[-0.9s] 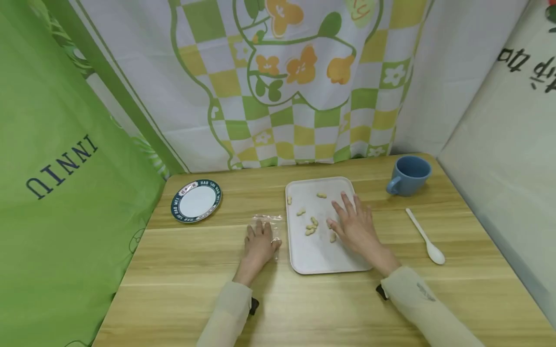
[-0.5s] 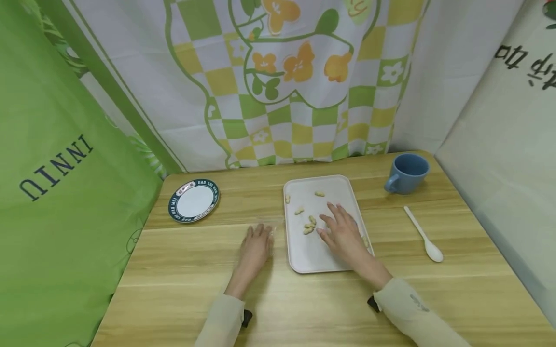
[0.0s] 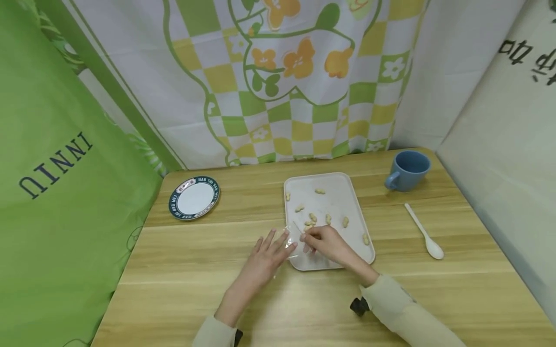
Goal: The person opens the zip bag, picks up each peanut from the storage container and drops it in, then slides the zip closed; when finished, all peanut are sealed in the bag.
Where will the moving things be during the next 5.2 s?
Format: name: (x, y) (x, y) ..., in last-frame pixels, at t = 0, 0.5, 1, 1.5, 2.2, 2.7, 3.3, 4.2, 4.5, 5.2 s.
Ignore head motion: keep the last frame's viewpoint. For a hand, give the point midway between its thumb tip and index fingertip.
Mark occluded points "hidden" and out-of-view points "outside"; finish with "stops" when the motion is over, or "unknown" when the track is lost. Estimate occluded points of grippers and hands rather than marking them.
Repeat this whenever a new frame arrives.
left hand: (291, 252) (289, 258) (296, 250) (295, 250) (286, 253) (285, 259) (302, 251) (300, 249) (290, 243) (290, 237)
right hand: (306, 238) (304, 251) (301, 258) (299, 256) (302, 251) (309, 247) (296, 252) (304, 243) (332, 221) (334, 231)

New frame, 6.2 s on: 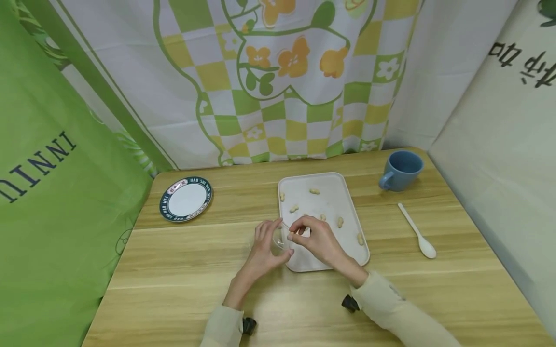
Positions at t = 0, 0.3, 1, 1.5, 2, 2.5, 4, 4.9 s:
peanut in shell: (340, 222) (340, 222) (340, 219) (340, 217) (323, 216) (300, 223) hidden hidden
right hand: (293, 233) (294, 235) (341, 216) (342, 218) (326, 214) (304, 221) (354, 231) (359, 241)

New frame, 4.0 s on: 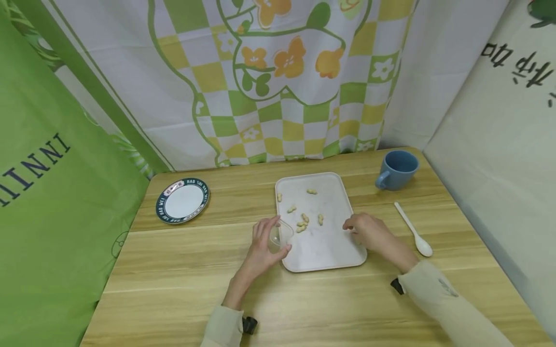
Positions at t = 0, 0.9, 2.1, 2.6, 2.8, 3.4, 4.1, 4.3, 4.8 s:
peanut in shell: hidden (356, 239) (297, 223) (285, 233) (285, 236) hidden hidden hidden hidden
peanut in shell: (321, 220) (321, 220) (321, 220) (321, 220) (321, 220) (321, 220) (320, 219) (319, 216) (303, 210)
right hand: (351, 230) (356, 240) (302, 223) (292, 233) (293, 234) (320, 213) (322, 218) (322, 214) (305, 210)

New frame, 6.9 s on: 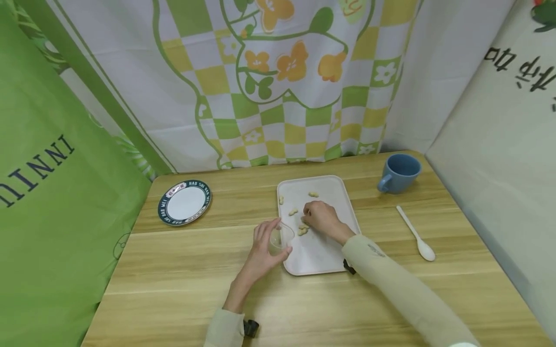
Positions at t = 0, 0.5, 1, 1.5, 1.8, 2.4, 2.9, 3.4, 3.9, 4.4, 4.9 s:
peanut in shell: (305, 220) (306, 211) (295, 208) (284, 217) (282, 223) hidden hidden hidden hidden hidden hidden
peanut in shell: (314, 194) (314, 194) (314, 194) (314, 194) (314, 194) (313, 194) (313, 194) (311, 195) (289, 203) (282, 222) (282, 229)
right hand: (307, 216) (308, 210) (299, 206) (288, 215) (287, 222) (310, 200) (317, 193) (314, 193) (295, 203) (289, 221) (289, 228)

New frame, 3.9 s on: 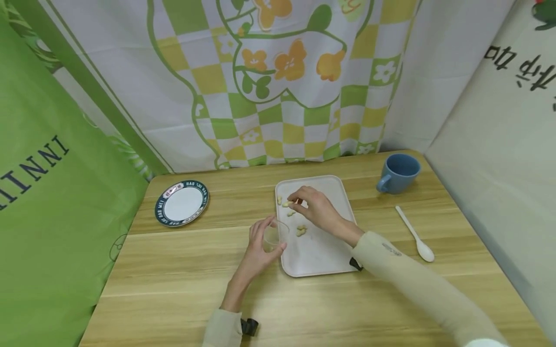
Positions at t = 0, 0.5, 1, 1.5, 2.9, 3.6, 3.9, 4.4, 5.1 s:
peanut in shell: (288, 204) (280, 224) (281, 230) hidden hidden hidden hidden hidden hidden
peanut in shell: (301, 227) (301, 227) (301, 227) (301, 227) (299, 217) (279, 224) (279, 230) hidden hidden
right hand: (293, 204) (287, 223) (287, 230) (304, 216) (303, 216) (286, 224) (285, 229) (294, 215) (306, 231)

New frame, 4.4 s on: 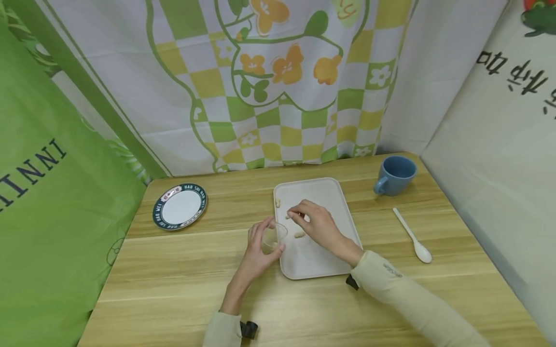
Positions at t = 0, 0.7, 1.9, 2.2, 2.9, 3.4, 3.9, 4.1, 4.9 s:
peanut in shell: (300, 234) (299, 234) (290, 218) (279, 227) hidden hidden hidden hidden hidden
peanut in shell: (288, 216) (288, 216) (288, 216) (288, 216) (288, 216) (288, 216) (290, 216) (290, 215) (277, 215)
right hand: (292, 217) (304, 233) (296, 219) (287, 227) (288, 210) (294, 213) (295, 214) (295, 213) (285, 213)

